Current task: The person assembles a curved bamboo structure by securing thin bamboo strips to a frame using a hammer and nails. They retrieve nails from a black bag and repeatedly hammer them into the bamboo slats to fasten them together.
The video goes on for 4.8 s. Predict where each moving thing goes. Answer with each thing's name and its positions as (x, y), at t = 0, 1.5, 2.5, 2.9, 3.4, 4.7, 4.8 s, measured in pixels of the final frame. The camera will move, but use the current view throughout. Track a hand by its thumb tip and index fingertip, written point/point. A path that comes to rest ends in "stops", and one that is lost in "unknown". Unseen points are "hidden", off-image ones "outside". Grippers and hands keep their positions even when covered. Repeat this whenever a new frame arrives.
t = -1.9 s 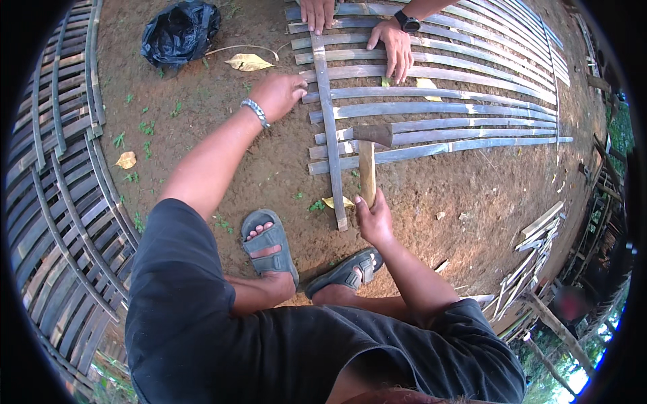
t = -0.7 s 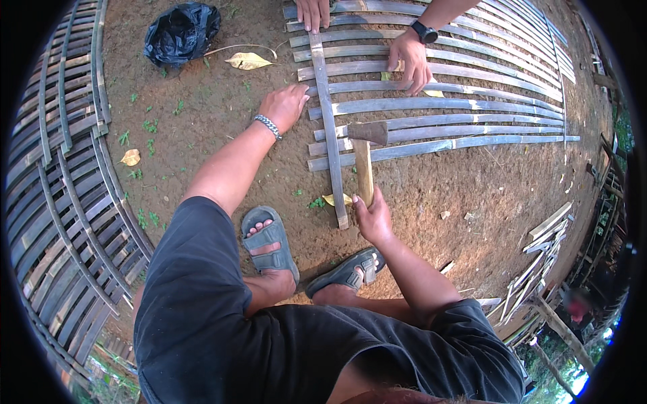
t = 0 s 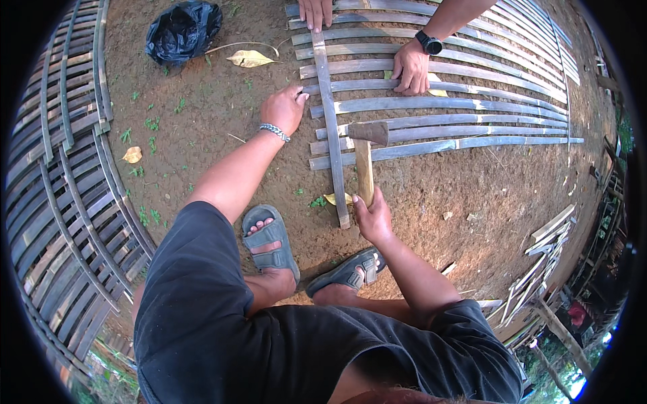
hatchet with wooden handle: (364, 159) (375, 141) (391, 133) (395, 133) (392, 133) (372, 153) (371, 154)
left hand: (307, 96)/(299, 92) (338, 159)/(338, 150) (355, 178)/(357, 168) (358, 159)/(360, 160) (330, 94)/(327, 90) stops
right hand: (354, 198)/(366, 188) (358, 181)/(366, 177) (360, 168)/(371, 159) (364, 159)/(376, 145) (363, 174)/(375, 164) (360, 201)/(369, 194) (360, 204)/(368, 196)

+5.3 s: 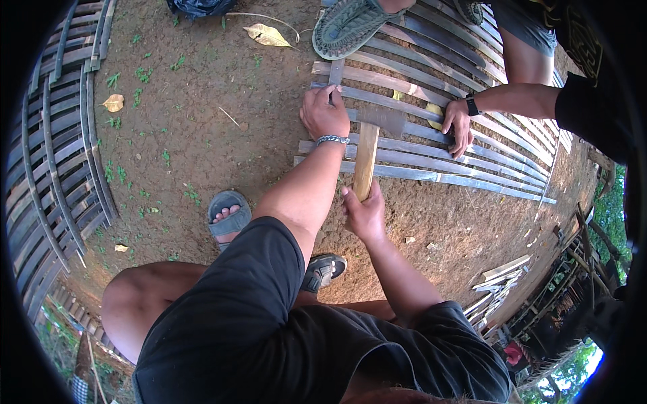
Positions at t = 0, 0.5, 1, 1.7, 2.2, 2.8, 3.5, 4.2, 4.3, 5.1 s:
hatchet with wooden handle: (368, 146) (366, 117) (357, 112) (365, 113) (363, 110) (360, 112) (360, 115) (391, 118) (393, 121) (375, 163)
left hand: (337, 90)/(334, 89) (337, 91)/(337, 91) (336, 94)/(336, 92) (336, 92)/(336, 91) (337, 91)/(337, 91) (337, 93)/(336, 93) (328, 105)/(315, 88) (328, 105)/(318, 89) (326, 105)/(319, 91) (330, 121)/(329, 120)
right hand: (345, 189)/(354, 180) (366, 161)/(379, 140) (365, 154)/(375, 131) (368, 154)/(378, 131) (370, 152)/(379, 129) (371, 154)/(378, 130) (360, 157)/(373, 135) (373, 158)/(389, 140) (374, 164)/(390, 147) (364, 203)/(378, 184)

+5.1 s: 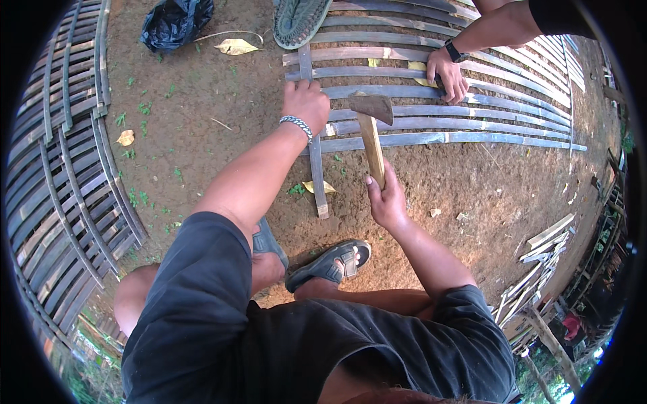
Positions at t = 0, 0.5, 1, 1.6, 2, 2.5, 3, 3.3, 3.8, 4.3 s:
hatchet with wooden handle: (369, 134) (366, 139) (381, 130) (379, 98) (351, 83) (360, 87) (372, 109) (364, 129) (355, 128) (351, 107)
left hand: (317, 107)/(316, 106) (321, 106)/(321, 105) (338, 103)/(336, 104) (353, 122)/(356, 115) (337, 122)/(337, 119) (352, 149)/(351, 145) (315, 87)/(315, 88) (308, 76)/(305, 76) (305, 74)/(304, 75) (309, 78)/(308, 76)
right hand: (368, 178)/(379, 156) (366, 184)/(376, 161) (370, 176)/(376, 159) (365, 139)/(384, 117) (336, 124)/(357, 99) (352, 140)/(361, 123) (356, 163)/(370, 140) (350, 180)/(364, 155) (345, 180)/(356, 158) (357, 151)/(366, 130)

